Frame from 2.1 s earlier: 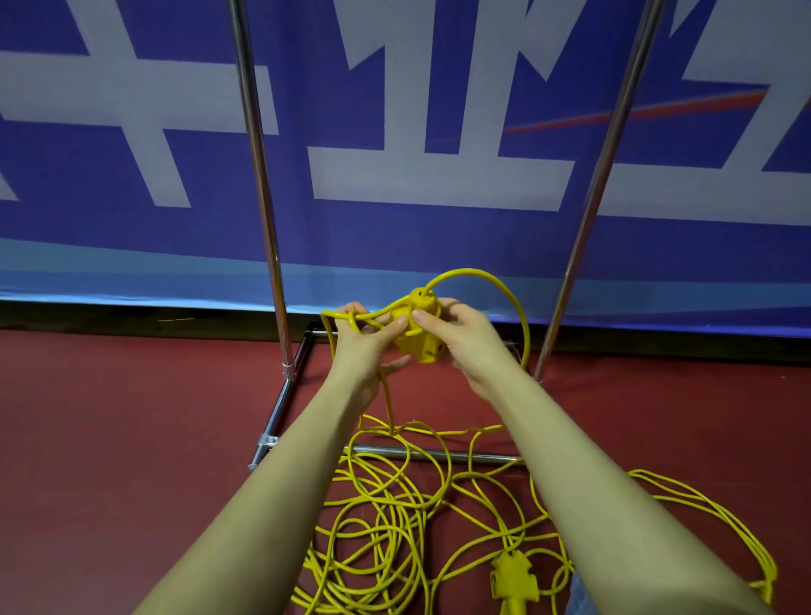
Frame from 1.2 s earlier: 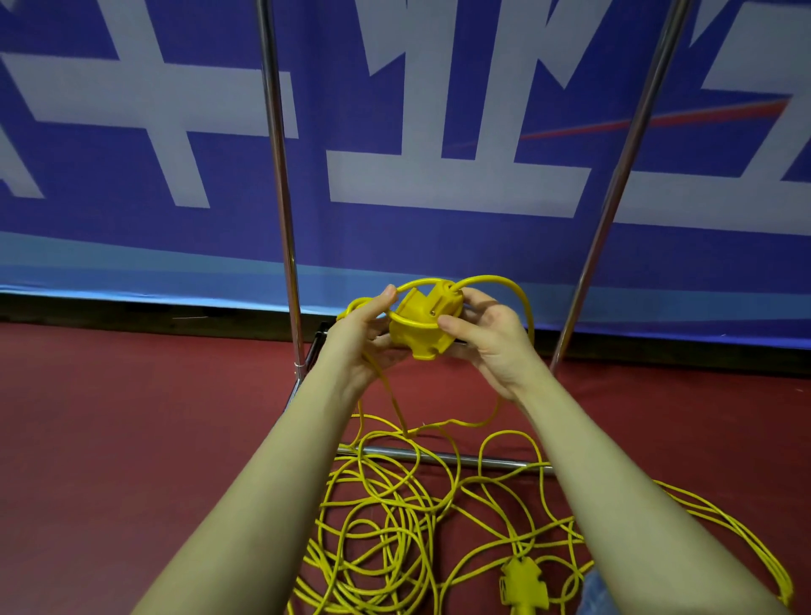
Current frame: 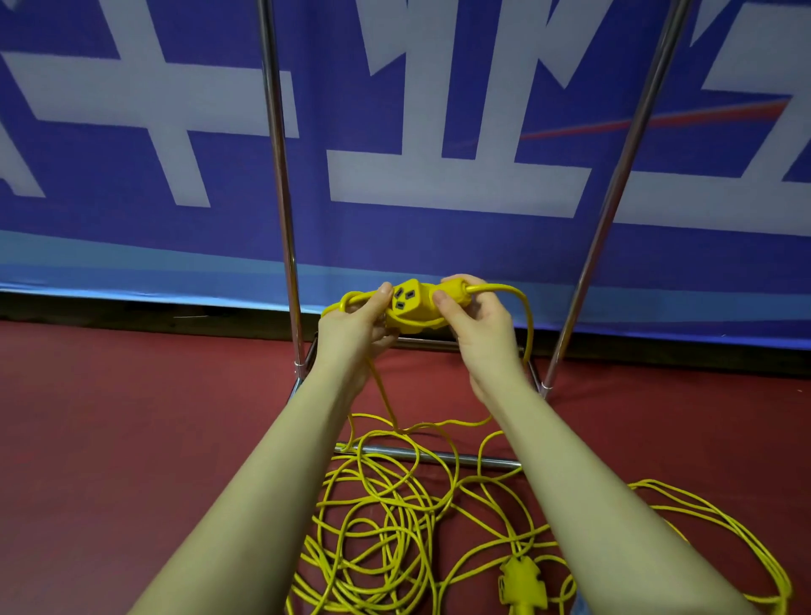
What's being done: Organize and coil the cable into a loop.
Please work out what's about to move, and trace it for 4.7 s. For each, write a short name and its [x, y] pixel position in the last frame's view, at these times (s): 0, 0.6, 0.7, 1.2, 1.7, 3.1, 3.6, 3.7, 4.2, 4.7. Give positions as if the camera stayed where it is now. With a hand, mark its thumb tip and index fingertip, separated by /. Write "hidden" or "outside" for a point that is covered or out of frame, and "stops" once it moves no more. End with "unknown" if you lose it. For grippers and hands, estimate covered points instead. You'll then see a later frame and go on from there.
yellow extension cord with multi-socket head: [418, 304] [421, 301] [423, 300] [411, 299] [449, 275] [429, 314] [419, 329] [409, 330] [405, 325] [415, 328]
left hand: [392, 288]/[392, 301] [385, 293]/[383, 302] [385, 289]/[381, 303] [380, 281]/[376, 290] [382, 288]/[395, 298] [416, 315]/[409, 349] [401, 299]/[414, 305] [412, 292]/[422, 299] [407, 298]/[406, 323] [417, 323]/[405, 345]
right hand: [434, 294]/[441, 284] [436, 294]/[445, 284] [441, 291]/[447, 284] [442, 294]/[444, 289] [487, 277]/[460, 277] [480, 286]/[461, 298] [443, 324]/[435, 311] [419, 330]/[417, 325] [419, 323]/[420, 326] [434, 321]/[433, 326]

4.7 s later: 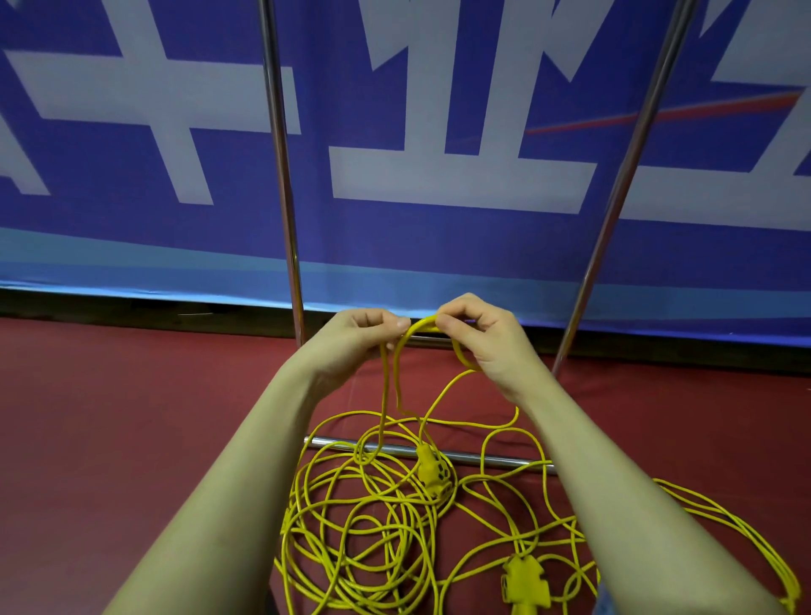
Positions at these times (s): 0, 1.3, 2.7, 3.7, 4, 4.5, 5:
yellow extension cord with multi-socket head: [416, 326] [432, 302] [427, 343] outside outside [508, 21] outside
left hand: [418, 321]/[406, 343] [401, 294]/[408, 314] [416, 337]/[414, 366] outside outside outside outside
right hand: [435, 319]/[434, 324] [467, 326]/[473, 351] [430, 328]/[456, 360] outside outside [594, 102]/[584, 122] outside

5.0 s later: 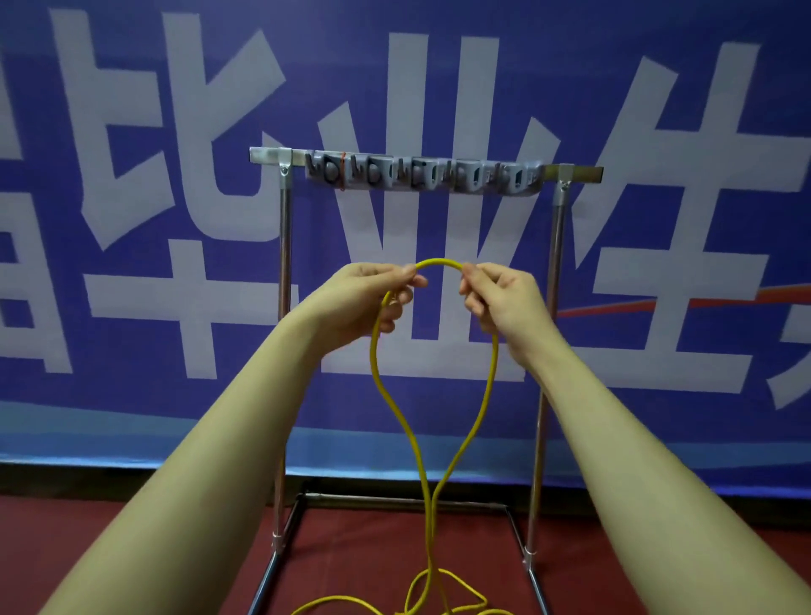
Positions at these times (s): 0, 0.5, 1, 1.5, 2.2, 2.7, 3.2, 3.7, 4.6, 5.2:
yellow extension cord with multi-socket head: [440, 261] [442, 223] [441, 239] [451, 249] [438, 305] [439, 310] [426, 318] [423, 282] [427, 256] [432, 243]
left hand: [418, 272]/[429, 291] [393, 191]/[411, 208] [412, 243]/[423, 262] [384, 245]/[396, 259] [384, 269]/[398, 290] [421, 293]/[421, 314] [369, 312]/[376, 331] [400, 269]/[414, 293] [390, 263]/[408, 279] [381, 262]/[399, 284]
right hand: [465, 261]/[458, 293] [472, 271]/[461, 287] [468, 233]/[454, 264] [504, 293]/[489, 304] [478, 352]/[466, 360] [461, 306]/[452, 332] [475, 352]/[462, 366] [438, 288]/[427, 305] [461, 279]/[445, 296] [482, 284]/[468, 311]

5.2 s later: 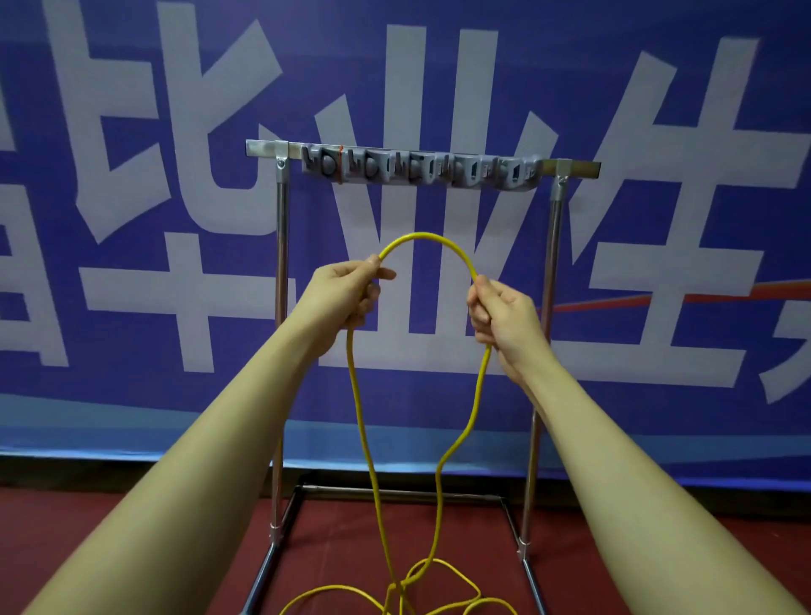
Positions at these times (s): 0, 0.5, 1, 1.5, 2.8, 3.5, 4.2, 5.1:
yellow extension cord with multi-socket head: [428, 236] [433, 265] [422, 317] [419, 318] [391, 495] [404, 521] [385, 481] [361, 535]
left hand: [377, 254]/[396, 277] [428, 252]/[428, 275] [373, 310]/[377, 329] [392, 286]/[398, 305] [339, 501]/[336, 523] [355, 556]/[338, 576] [363, 535]/[346, 552] [350, 473]/[360, 474]
right hand: [478, 277]/[464, 304] [443, 264]/[437, 297] [463, 342]/[456, 365] [433, 343]/[431, 358] [441, 491]/[434, 492] [459, 503]/[457, 515] [431, 486]/[430, 496] [375, 584]/[367, 589]

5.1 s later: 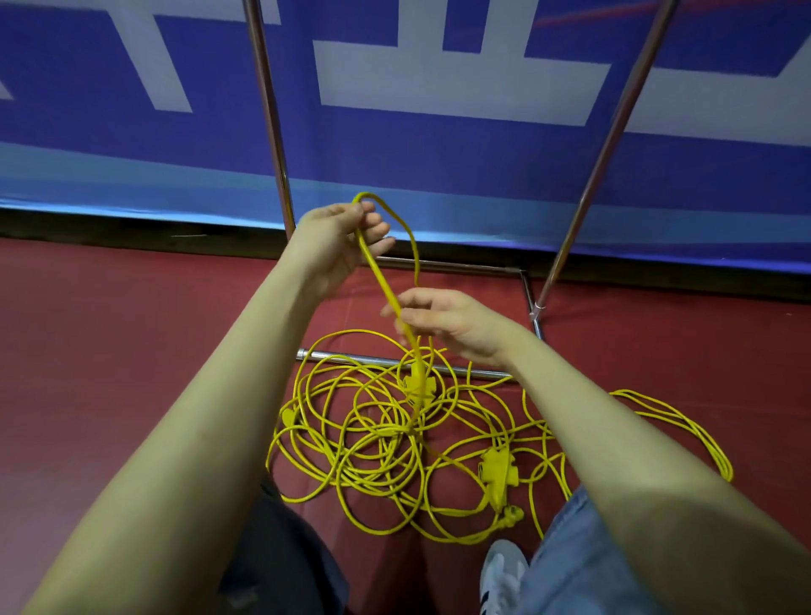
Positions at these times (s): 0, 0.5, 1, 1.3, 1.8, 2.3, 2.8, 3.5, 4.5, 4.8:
yellow extension cord with multi-socket head: [379, 274] [421, 278] [423, 183] [425, 79] [402, 184] [335, 161] [372, 206] [420, 91] [398, 201] [415, 199]
left hand: [364, 209]/[377, 209] [406, 252]/[414, 285] [322, 206]/[319, 246] [403, 148]/[404, 172] [434, 132]/[438, 133] [354, 14]/[362, 16] [311, 151]/[332, 177] [399, 189]/[407, 182] [375, 162]/[390, 167] [410, 233]/[431, 229]
right hand: [396, 319]/[388, 323] [427, 286]/[426, 294] [521, 232]/[495, 246] [518, 50]/[522, 66] [503, 2]/[494, 9] [361, 247]/[350, 230] [452, 164]/[443, 174] outside [407, 215]/[400, 230] [448, 106]/[435, 110]

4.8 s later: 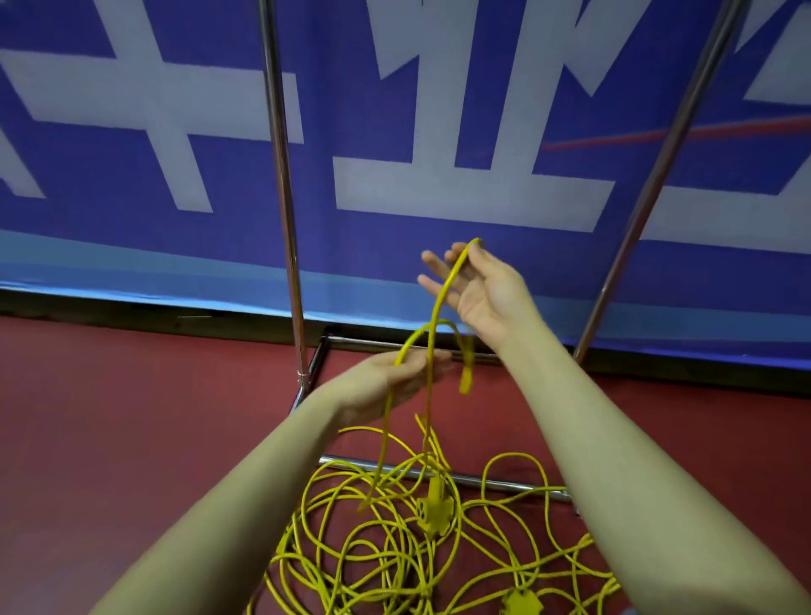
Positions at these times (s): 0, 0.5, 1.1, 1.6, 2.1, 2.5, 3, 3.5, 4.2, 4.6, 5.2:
yellow extension cord with multi-socket head: [432, 330] [441, 301] [441, 315] [429, 350] [435, 379] [391, 401] [376, 396] [396, 422] [442, 389] [444, 430] [435, 354]
left hand: [426, 361]/[448, 357] [436, 257]/[451, 262] [411, 283]/[431, 276] [426, 296]/[436, 290] [401, 218]/[417, 223] [346, 337]/[358, 343] [386, 362]/[390, 352] [366, 276]/[382, 277] [336, 341]/[348, 348] [337, 371]/[339, 362] [407, 391]/[407, 414]
right hand: [467, 243]/[455, 250] [489, 227]/[471, 229] [468, 199]/[448, 205] [525, 170]/[503, 180] [459, 305]/[450, 325] [489, 203]/[468, 218] [491, 222]/[461, 235] [393, 358]/[386, 367] [508, 292]/[489, 290] [502, 354]/[480, 357] [485, 345]/[469, 369]

